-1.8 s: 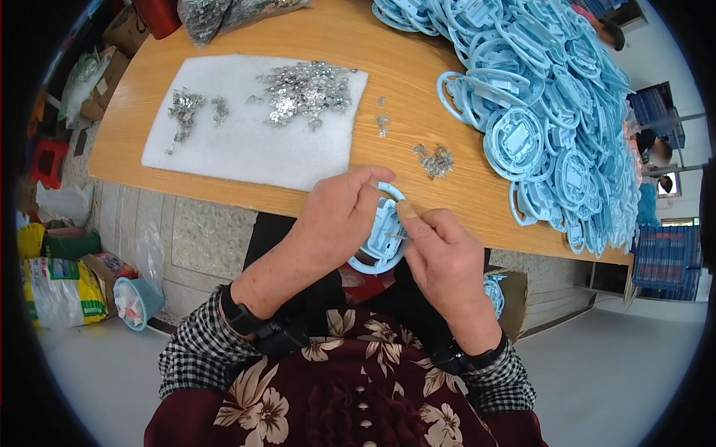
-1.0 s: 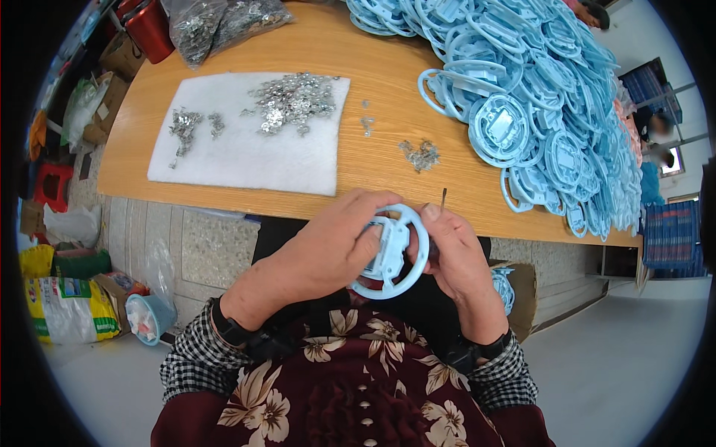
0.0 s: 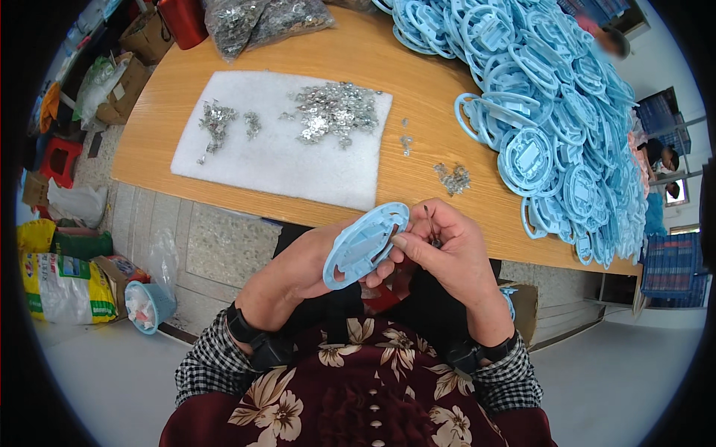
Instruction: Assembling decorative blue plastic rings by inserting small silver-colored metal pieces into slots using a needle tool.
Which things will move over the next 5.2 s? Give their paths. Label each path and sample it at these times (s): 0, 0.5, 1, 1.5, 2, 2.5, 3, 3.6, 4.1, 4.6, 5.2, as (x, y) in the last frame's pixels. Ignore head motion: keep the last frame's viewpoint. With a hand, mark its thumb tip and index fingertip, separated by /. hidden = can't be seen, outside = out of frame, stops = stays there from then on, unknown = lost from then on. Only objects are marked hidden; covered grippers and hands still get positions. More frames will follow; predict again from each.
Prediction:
blue plastic ring: (366, 246) (377, 253) (367, 242) (351, 245) (317, 234) (319, 235) (325, 224) (323, 206) (334, 247) (355, 228) (357, 229)
needle tool: (431, 226) (434, 222) (438, 216) (417, 189) (374, 151) (390, 152) (388, 133) (392, 145) (381, 207) (397, 190) (368, 210)
small silver metal piece: hidden hidden hidden hidden (354, 156) (358, 157) (361, 153) (342, 153) (366, 202) hidden hidden
left hand: (370, 220)/(402, 229) (382, 226)/(406, 239) (364, 217)/(408, 232) (337, 207)/(351, 195) (310, 201)/(317, 185) (311, 193)/(326, 190) (325, 172)/(331, 165) (328, 154)/(325, 161) (352, 188)/(360, 200) (348, 175)/(363, 177) (350, 177)/(362, 179)
right hand: (397, 238)/(402, 226) (402, 240)/(406, 231) (407, 232)/(405, 222) (392, 198)/(393, 188) (366, 161)/(367, 148) (367, 158)/(373, 157) (370, 150)/(372, 154) (365, 150)/(369, 150) (380, 203)/(374, 188) (376, 205)/(382, 198) (370, 213)/(372, 204)

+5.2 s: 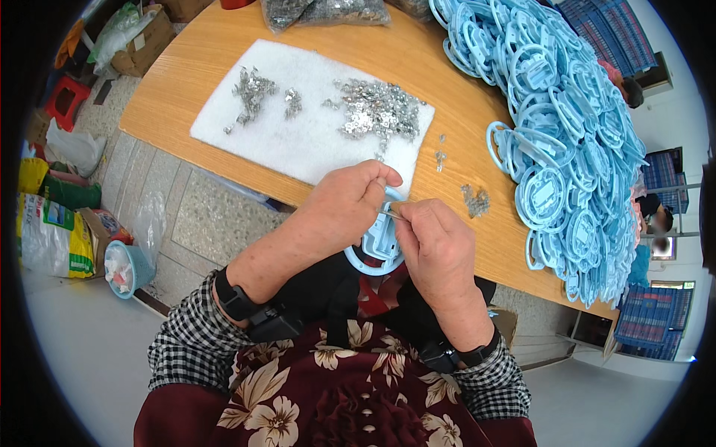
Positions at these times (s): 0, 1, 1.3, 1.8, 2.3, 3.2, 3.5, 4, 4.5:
blue plastic ring: (378, 234) (383, 233) (382, 234) (382, 234) (379, 232) (418, 271) (396, 244) (396, 255) (400, 255)
needle tool: (397, 218) hidden hidden (401, 219) (401, 213) (463, 236) (454, 245) (450, 249) (449, 248)
left hand: (383, 181)/(392, 184) (383, 179)/(393, 183) (383, 179)/(393, 186) (384, 183)/(387, 184) (378, 182)/(386, 187) (397, 252)/(419, 220) (416, 246)/(426, 216) (415, 263)/(418, 223) (422, 257)/(427, 230)
right hand: (398, 220)/(403, 212) (410, 233)/(409, 209) (423, 240)/(416, 219) (426, 233)/(426, 223) (418, 238)/(423, 228) (462, 251)/(443, 249) (431, 245)/(435, 238) (420, 246)/(430, 242) (420, 245)/(430, 243)

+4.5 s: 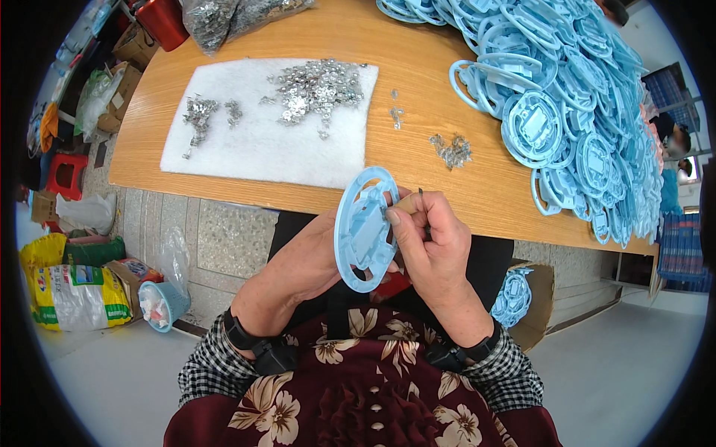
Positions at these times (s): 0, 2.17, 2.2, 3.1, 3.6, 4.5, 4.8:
blue plastic ring: (366, 229) (383, 238) (383, 238) (378, 236) (378, 234) (401, 225) (417, 234)
needle tool: (424, 210) (450, 212) (450, 212) (445, 209) (444, 209) (472, 210) (483, 205)
left hand: (380, 227)/(395, 195) (388, 228)/(379, 222) (389, 228)/(379, 223) (380, 229)/(378, 221) (382, 228)/(377, 219) (377, 196)/(400, 189) (380, 188)/(402, 188)
right hand: (389, 214)/(400, 208) (410, 225)/(409, 224) (410, 225)/(409, 225) (406, 223)/(407, 224) (405, 221)/(406, 223) (461, 221)/(460, 206) (459, 255)/(455, 235)

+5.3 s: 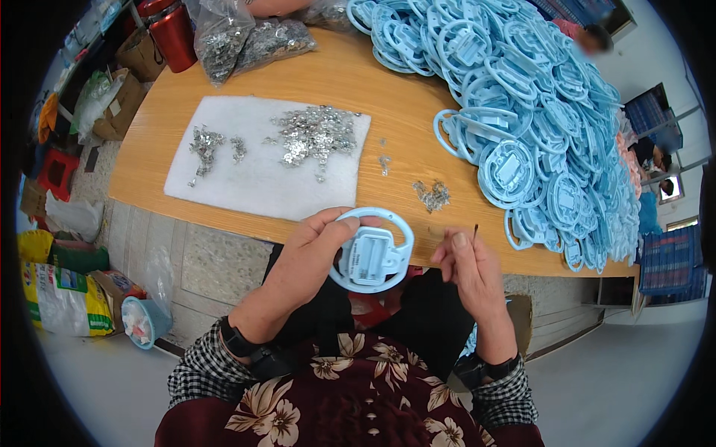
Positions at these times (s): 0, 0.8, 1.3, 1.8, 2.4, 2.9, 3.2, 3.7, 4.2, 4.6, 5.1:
blue plastic ring: (370, 250) (352, 261) (350, 264) (355, 259) (355, 250) stops
needle tool: (474, 235) (414, 176) (437, 215) (431, 229) (402, 229) (396, 233) (392, 231) (392, 253) (383, 229) (373, 224) (374, 227)
small silver metal piece: hidden (374, 203) (392, 228) (397, 231) (382, 225) (377, 226) (376, 224) hidden hidden hidden hidden
left hand: (350, 215)/(374, 222) (360, 212)/(362, 220) (377, 233)/(370, 231) (377, 228)/(374, 229) unknown
right hand: (444, 240)/(430, 243) (382, 197)/(390, 197) (407, 227)/(416, 226) (411, 244)/(416, 242) (387, 232)/(392, 226) (384, 235)/(389, 230) (385, 236)/(390, 231) (391, 252)/(381, 223) (398, 245)/(391, 225) (399, 246)/(385, 222) (395, 246)/(380, 220)

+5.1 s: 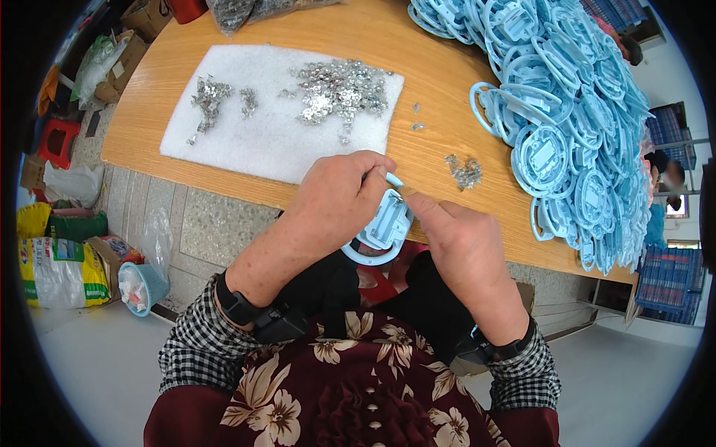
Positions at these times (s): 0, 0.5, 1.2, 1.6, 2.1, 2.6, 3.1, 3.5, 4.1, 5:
blue plastic ring: (378, 220) (379, 217) (415, 249) (389, 225) (394, 231) (400, 227) (435, 279) (518, 318) hidden hidden
needle tool: (402, 201) (402, 200) (457, 211) (420, 206) (421, 214) (460, 230) (496, 246) (546, 327) (535, 301) (538, 274)
blue plastic ring: (528, 104) (528, 104) (528, 104) (528, 104) (528, 104) (528, 104) (528, 104) (528, 104) (523, 86) (451, 47)
left hand: (382, 167)/(384, 168) (380, 164)/(383, 165) (395, 222)/(414, 191) (400, 206)/(420, 190) (413, 220)/(430, 194) (417, 202)/(439, 184) (453, 247)/(479, 252) (457, 210)/(466, 218) (510, 81)/(507, 70) (429, 29)/(430, 50)
right hand: (423, 225)/(411, 194) (432, 229)/(421, 198) (456, 228)/(443, 227) (429, 235)/(430, 214) (432, 242)/(428, 215) (434, 264)/(436, 242) (479, 265)/(459, 256) (537, 323)/(531, 325) (523, 296)/(519, 296) (525, 277)/(511, 273)

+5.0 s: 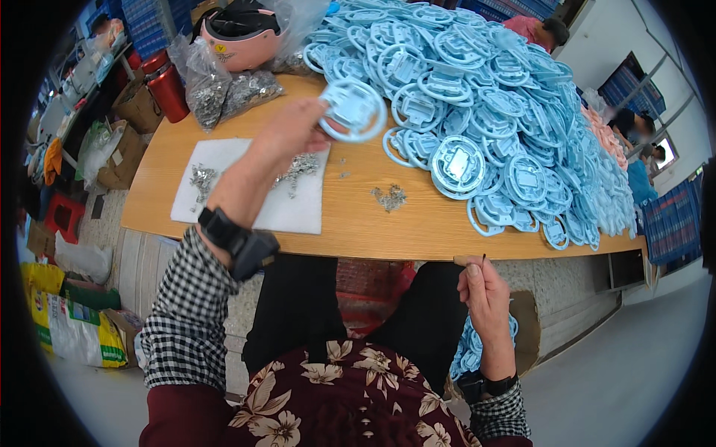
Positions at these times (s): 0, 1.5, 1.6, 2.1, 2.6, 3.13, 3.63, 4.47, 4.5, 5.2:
needle tool: (483, 261) (415, 215) (426, 215) (383, 186) (362, 193) (381, 211) (372, 227) (370, 236) (370, 238) (377, 222)
blue plastic ring: (352, 111) (371, 228) (374, 250) (343, 247) (334, 252) (345, 253) (344, 251) (348, 256) (348, 256) (349, 249)
small silver metal piece: hidden hidden hidden hidden (347, 192) (353, 208) (357, 226) hidden hidden hidden
left hand: (331, 104)/(339, 118) (338, 217)/(356, 211) (348, 230)/(364, 226) (327, 216)/(340, 214) (325, 207)/(335, 213) (345, 213)/(349, 216) (341, 209)/(347, 215) (355, 229)/(354, 224) (355, 231)/(354, 224) (341, 215)/(351, 212)
right hand: (470, 267)/(460, 269) (404, 221)/(394, 224) (405, 228)/(398, 228) (370, 191)/(375, 189) (357, 198)/(359, 190) (363, 218)/(368, 213) (365, 233)/(368, 225) (374, 240)/(377, 233) (373, 240)/(377, 232) (385, 237)/(377, 218)

